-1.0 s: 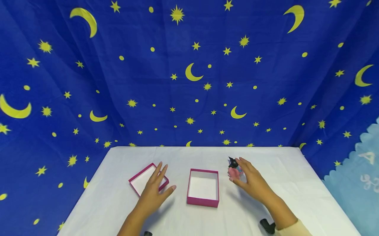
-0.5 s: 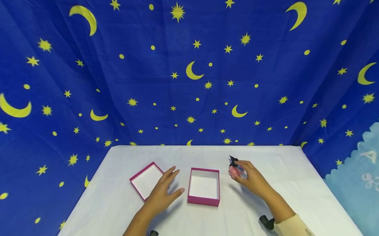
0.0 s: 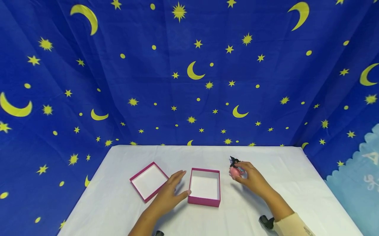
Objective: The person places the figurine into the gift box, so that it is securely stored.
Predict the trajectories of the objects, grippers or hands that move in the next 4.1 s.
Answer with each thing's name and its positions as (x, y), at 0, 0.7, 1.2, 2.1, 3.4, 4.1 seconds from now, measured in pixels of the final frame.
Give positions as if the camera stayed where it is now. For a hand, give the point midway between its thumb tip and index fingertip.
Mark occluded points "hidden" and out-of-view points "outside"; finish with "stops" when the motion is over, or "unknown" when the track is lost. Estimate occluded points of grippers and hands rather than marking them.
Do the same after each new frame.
pink figurine: (235, 172) (235, 174) (234, 177) (233, 173) (232, 171) (226, 176)
left hand: (187, 181) (192, 185) (191, 189) (190, 191) unknown
right hand: (233, 171) (234, 173) (233, 179) (232, 174) (228, 170) (222, 177)

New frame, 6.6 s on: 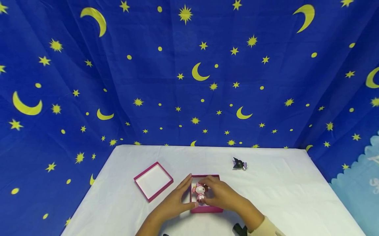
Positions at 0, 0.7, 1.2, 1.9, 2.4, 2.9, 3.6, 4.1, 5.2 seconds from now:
right hand: (199, 193) (198, 193) (197, 191) (200, 181) (207, 175) (216, 169) (228, 163) (232, 162) (233, 168)

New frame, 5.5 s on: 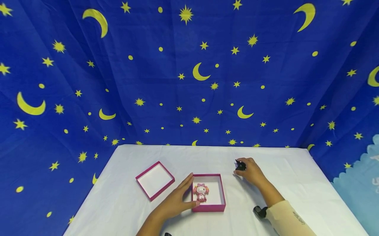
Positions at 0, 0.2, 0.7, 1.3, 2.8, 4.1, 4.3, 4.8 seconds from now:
black and purple figurine: (240, 167) (240, 166) (240, 166) (242, 165) (232, 169) (217, 182) (215, 185) (214, 188)
right hand: (235, 166) (235, 166) (236, 167) (235, 164) (231, 162) (213, 181) (211, 184) (210, 189)

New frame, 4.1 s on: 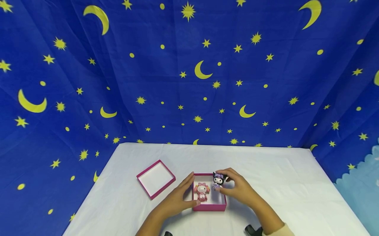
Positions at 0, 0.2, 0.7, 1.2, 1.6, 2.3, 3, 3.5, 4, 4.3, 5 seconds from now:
black and purple figurine: (219, 182) (216, 184) (215, 188) (215, 188) (214, 190) stops
right hand: (214, 180) (212, 183) (211, 188) (211, 188) (211, 191) (211, 192) (215, 187) (218, 190) stops

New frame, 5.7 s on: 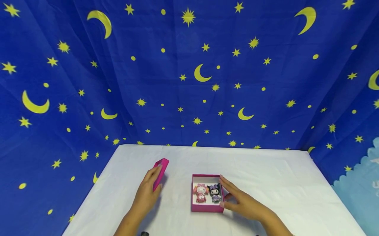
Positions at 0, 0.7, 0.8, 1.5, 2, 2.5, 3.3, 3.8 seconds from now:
pink gift box base: (208, 193) (206, 193) (206, 193) (206, 193) (203, 193) (202, 194) (201, 203) (202, 205)
pink gift box lid: (159, 174) (168, 173) (169, 172) (180, 176) (186, 180) (194, 182) (200, 185) (202, 186)
left hand: (160, 175) (160, 169) (160, 169) (166, 169) (171, 172) (180, 176) (187, 181) (191, 187)

